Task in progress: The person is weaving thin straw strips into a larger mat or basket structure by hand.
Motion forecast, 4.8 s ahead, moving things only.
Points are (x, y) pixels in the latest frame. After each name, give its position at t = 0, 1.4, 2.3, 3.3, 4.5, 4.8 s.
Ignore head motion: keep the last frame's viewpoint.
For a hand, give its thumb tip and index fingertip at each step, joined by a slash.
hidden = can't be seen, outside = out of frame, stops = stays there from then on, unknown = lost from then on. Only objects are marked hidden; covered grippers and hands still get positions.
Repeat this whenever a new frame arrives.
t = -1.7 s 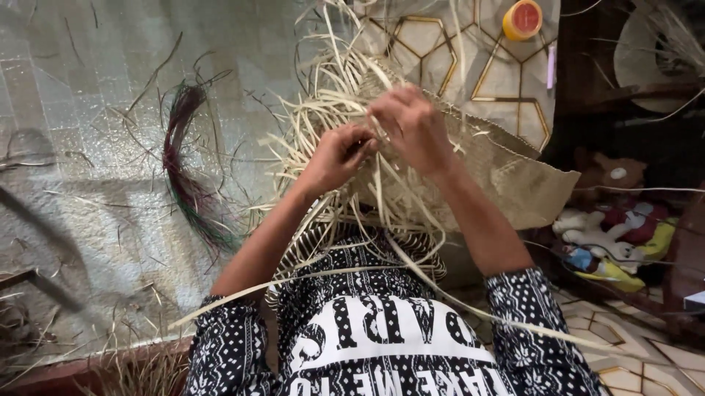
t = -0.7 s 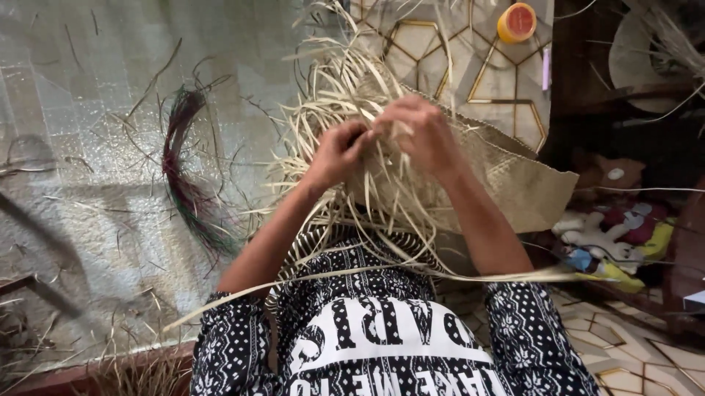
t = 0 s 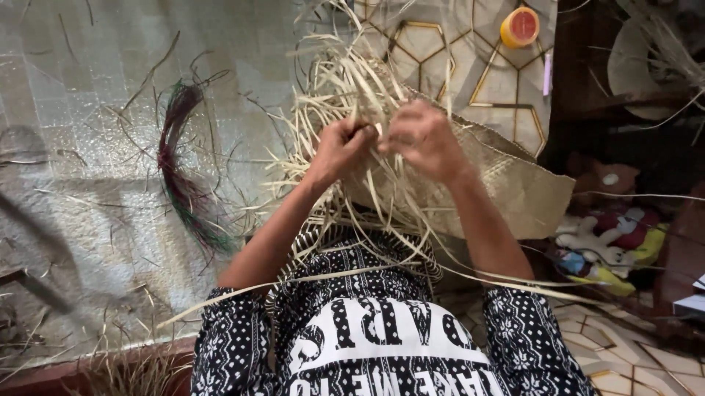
left hand: (374, 135)/(377, 137) (387, 140)/(392, 134) (390, 127)/(391, 137) (400, 131)/(396, 133) (403, 134)/(404, 135) (405, 131)/(408, 134)
right hand: (383, 145)/(388, 136) (379, 133)/(388, 134) (394, 133)/(402, 126) (417, 134)/(423, 135) (409, 120)/(416, 129) (406, 109)/(414, 107)

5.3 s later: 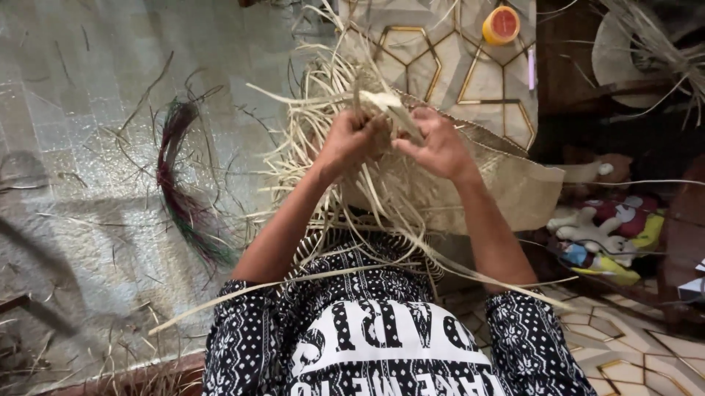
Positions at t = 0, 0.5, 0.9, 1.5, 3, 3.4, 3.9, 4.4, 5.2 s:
left hand: (383, 125)/(386, 135) (395, 126)/(395, 132) (398, 118)/(402, 108) (392, 124)/(392, 130) (381, 119)/(378, 118) (384, 116)/(380, 116) (361, 92)/(367, 97) (275, 28)/outside (364, 106)/(362, 106)
right hand: (395, 149)/(405, 143) (403, 136)/(406, 138) (390, 113)/(392, 105) (391, 120)/(411, 118) (475, 183)/(472, 179) (483, 219)/(477, 191) (392, 118)/(389, 111) stops

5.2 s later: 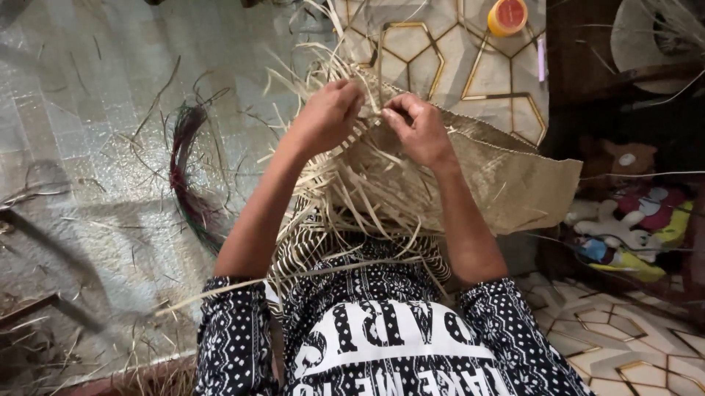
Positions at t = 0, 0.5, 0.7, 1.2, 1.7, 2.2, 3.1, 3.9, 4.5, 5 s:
partly woven straw mat: (438, 161) (437, 160) (439, 160) (434, 161) (431, 158) (427, 160) (426, 164) stops
left hand: (360, 106)/(358, 106) (365, 120)/(363, 116) (372, 111)/(364, 110) (175, 199)/(157, 229) (347, 146)/(328, 144) (342, 153)/(346, 148) (341, 146)/(349, 144) (335, 159)/(343, 150) (347, 143)/(350, 144) (346, 141)/(352, 133)
right hand: (383, 118)/(385, 111) (383, 117)/(382, 113) (381, 117)/(379, 109) (384, 112)/(382, 111) (377, 117)/(379, 114) (379, 115)/(380, 112) (385, 109)/(387, 102) (337, 143)/(342, 141) (354, 132)/(353, 136) (349, 124)/(349, 116)

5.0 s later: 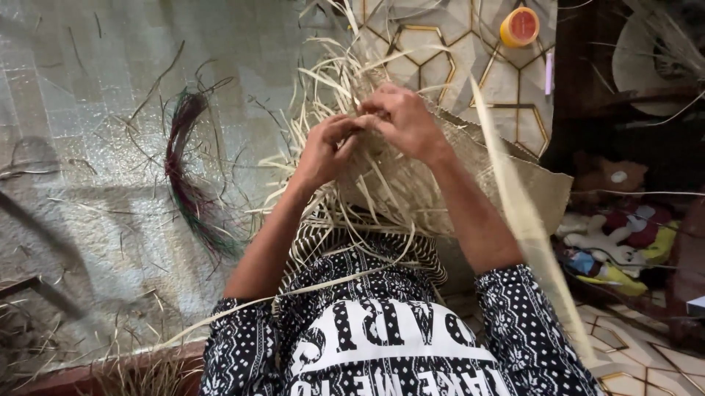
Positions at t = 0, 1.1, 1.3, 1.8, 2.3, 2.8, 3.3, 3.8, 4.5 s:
left hand: (361, 138)/(367, 130) (367, 131)/(365, 130) (365, 133)/(369, 129) (370, 131)/(373, 133) (379, 129)/(380, 134) (382, 134)/(379, 140) (377, 136)/(382, 138) (379, 134)/(380, 139) (387, 126)/(383, 133)
right hand: (365, 120)/(366, 112) (369, 107)/(379, 113) (371, 117)/(385, 120) (374, 140)/(377, 132) (387, 138)/(393, 139) (382, 120)/(390, 116) (383, 104)/(391, 103) (376, 114)/(379, 104) (403, 141)/(411, 147)

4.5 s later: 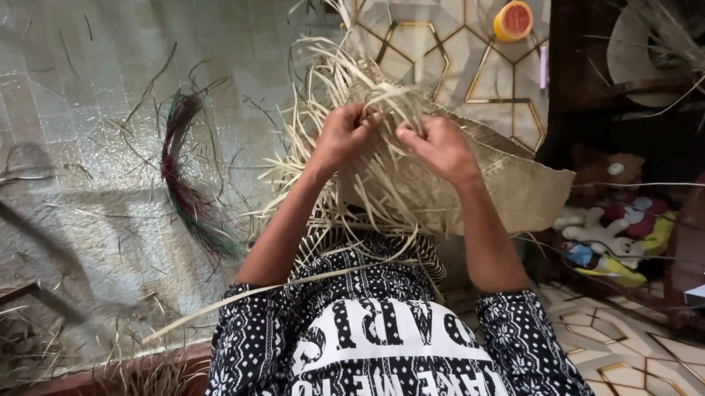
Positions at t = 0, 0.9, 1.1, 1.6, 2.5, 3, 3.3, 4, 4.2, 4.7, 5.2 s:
left hand: (382, 122)/(378, 130) (396, 131)/(393, 137) (392, 132)/(395, 133) (386, 137)/(394, 128) (397, 121)/(401, 124) (399, 122)/(399, 121) (397, 124)/(401, 127) (399, 117)/(400, 126) (402, 116)/(401, 123) (406, 114)/(396, 126) (397, 119)/(394, 126)
right hand: (398, 137)/(407, 143) (385, 121)/(391, 120) (386, 116)/(403, 114) (394, 111)/(412, 110) (405, 123)/(425, 147) (403, 108)/(417, 107) (397, 100)/(408, 102) (404, 119)/(427, 120) (407, 112)/(418, 106) (411, 83)/(415, 86) (403, 122)/(393, 118)

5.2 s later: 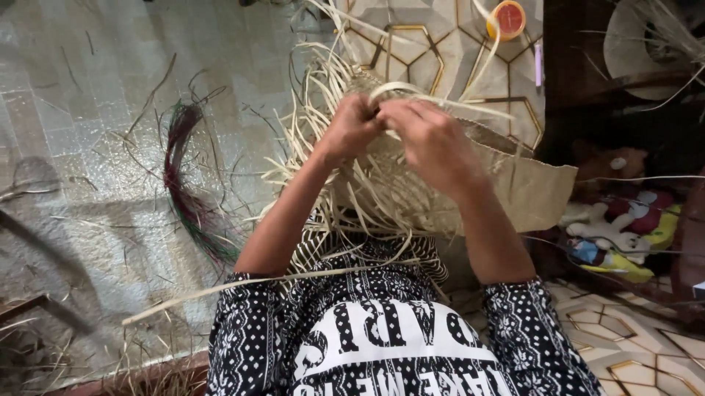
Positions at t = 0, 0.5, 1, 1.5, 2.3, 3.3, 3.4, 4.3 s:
left hand: (391, 121)/(389, 128) (384, 120)/(384, 134) (399, 142)/(400, 106) (389, 131)/(392, 105) (326, 30)/(361, 4) (385, 126)/(383, 127) (382, 124)/(382, 125) (380, 112)/(379, 108)
right hand: (397, 123)/(387, 119) (400, 118)/(398, 110) (369, 154)/(366, 115) (380, 140)/(374, 134) (382, 126)/(388, 140) (390, 127)/(384, 118) (390, 129)/(384, 121) (394, 120)/(385, 118)

